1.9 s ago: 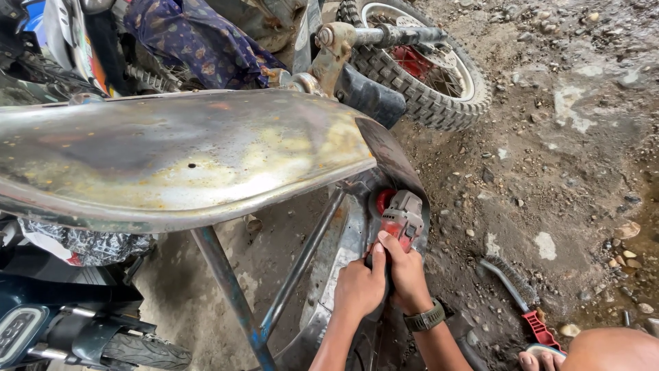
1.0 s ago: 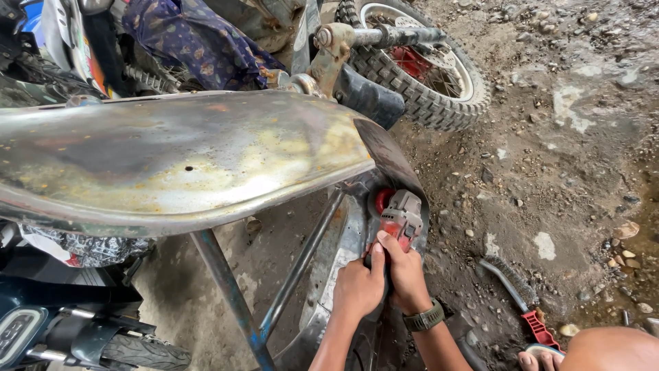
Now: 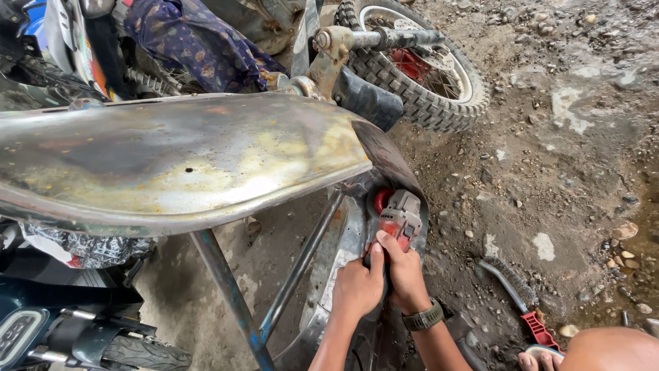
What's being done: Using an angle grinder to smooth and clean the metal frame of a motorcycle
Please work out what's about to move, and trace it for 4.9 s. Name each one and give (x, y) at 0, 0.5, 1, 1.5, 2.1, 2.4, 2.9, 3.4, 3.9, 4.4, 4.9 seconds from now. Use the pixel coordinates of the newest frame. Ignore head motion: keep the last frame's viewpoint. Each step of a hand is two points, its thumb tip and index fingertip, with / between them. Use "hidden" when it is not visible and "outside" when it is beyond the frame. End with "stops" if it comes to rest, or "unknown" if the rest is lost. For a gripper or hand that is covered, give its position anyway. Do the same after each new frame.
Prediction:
red and gray angle grinder: (396, 227) (396, 228) (395, 228) (395, 230) (394, 229) (396, 231) (405, 264) (402, 267) (403, 267) (403, 261) (398, 243)
left hand: (379, 245)/(375, 280) (379, 246)/(375, 282) (378, 246)/(375, 283) (377, 247)/(374, 284) (375, 246)/(374, 284) (378, 249)/(375, 286) (386, 285)/(371, 303) (384, 291)/(372, 312) (386, 293)/(377, 307) (386, 291)/(388, 307) (375, 275)/(397, 282)
right hand: (381, 235)/(383, 252) (381, 236)/(382, 252) (379, 236)/(380, 254) (378, 237)/(374, 252) (378, 237)/(373, 250) (380, 240)/(379, 255) (390, 273)/(374, 282) (386, 278)/(370, 286) (387, 280)/(372, 288) (389, 281)/(376, 284) (384, 267)/(394, 275)

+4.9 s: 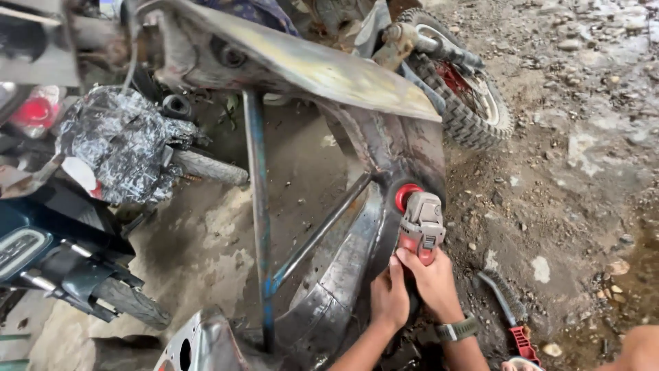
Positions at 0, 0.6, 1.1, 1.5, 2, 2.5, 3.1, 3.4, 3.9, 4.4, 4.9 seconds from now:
red and gray angle grinder: (420, 232) (404, 224) (412, 216) (413, 216) (413, 215) stops
left hand: (394, 259)/(410, 272) (384, 247)/(416, 252) (396, 241)/(425, 262) (397, 241)/(428, 264) stops
right hand: (403, 253)/(411, 262) (391, 243)/(402, 249) (399, 239)/(412, 247) (400, 240)/(412, 247) (397, 240)/(411, 244) (397, 240)/(410, 243) (400, 239)/(412, 244) (398, 238)/(411, 242) stops

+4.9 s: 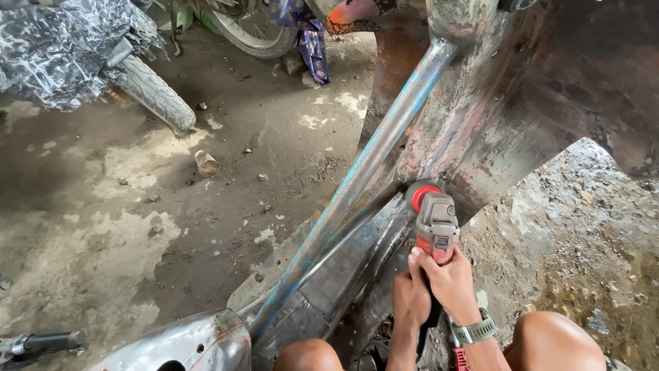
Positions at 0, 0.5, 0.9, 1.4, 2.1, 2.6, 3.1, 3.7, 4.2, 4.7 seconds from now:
red and gray angle grinder: (437, 231) (435, 233) (436, 231) (438, 230) (437, 228) (438, 226) (438, 223) (442, 219) (444, 217) (446, 214)
left hand: (416, 256)/(435, 288) (414, 258)/(432, 294) (415, 255)/(435, 288) (416, 254)/(434, 288) (416, 252)/(436, 284) (417, 251)/(440, 281) (416, 249)/(438, 277) (420, 246)/(441, 278) (421, 243)/(445, 271) (422, 242)/(444, 269)
right hand: (416, 254)/(424, 257) (415, 255)/(423, 259) (415, 252)/(423, 258) (419, 251)/(425, 260) (418, 249)/(424, 254) (418, 248)/(429, 257) (418, 246)/(426, 254) (421, 242)/(425, 248) (424, 240)/(436, 250) (425, 239)/(428, 239)

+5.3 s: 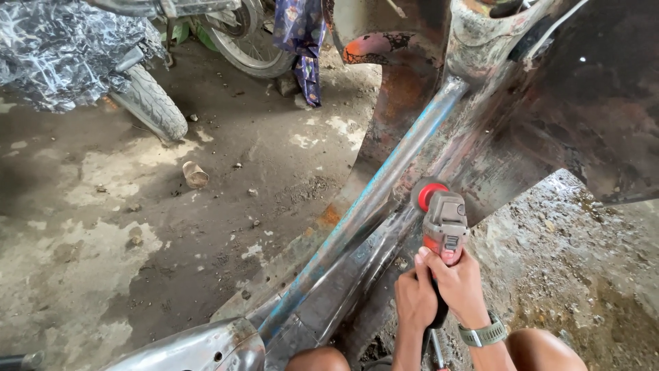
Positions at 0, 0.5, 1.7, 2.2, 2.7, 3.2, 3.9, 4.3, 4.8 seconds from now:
red and gray angle grinder: (444, 231) (449, 229) (450, 226) (452, 225) (454, 223) (456, 220) (462, 216) stops
left hand: (421, 256)/(438, 287) (425, 253)/(441, 285) (426, 251)/(444, 282) (428, 249)/(444, 279) (429, 248)/(445, 279) (431, 245)/(446, 278) (435, 242)/(450, 275) (436, 240)/(448, 275) (437, 237)/(449, 275)
right hand: (425, 253)/(435, 264) (428, 251)/(440, 259) (429, 249)/(441, 259) (431, 247)/(446, 260) (432, 245)/(443, 258) (434, 243)/(451, 259) (441, 239)/(455, 257) (442, 236)/(455, 253) (443, 235)/(453, 247)

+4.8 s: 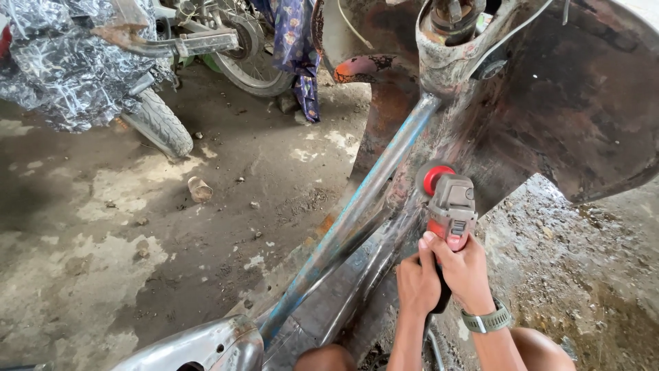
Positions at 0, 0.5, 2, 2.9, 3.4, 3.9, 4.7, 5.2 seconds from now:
red and gray angle grinder: (450, 215) (454, 212) (456, 211) (456, 209) (460, 207) (467, 204) (476, 199) (477, 198)
left hand: (425, 240)/(438, 276) (427, 237)/(442, 272) (429, 235)/(445, 270) (429, 235)/(442, 269) (431, 233)/(444, 262) (438, 229)/(447, 266) (446, 225)/(453, 255) (450, 222)/(452, 253)
right hand: (430, 237)/(440, 249) (432, 235)/(444, 251) (435, 233)/(443, 244) (435, 231)/(443, 243) (437, 229)/(444, 240) (442, 223)/(450, 230) (446, 215)/(451, 221) (449, 212)/(455, 220)

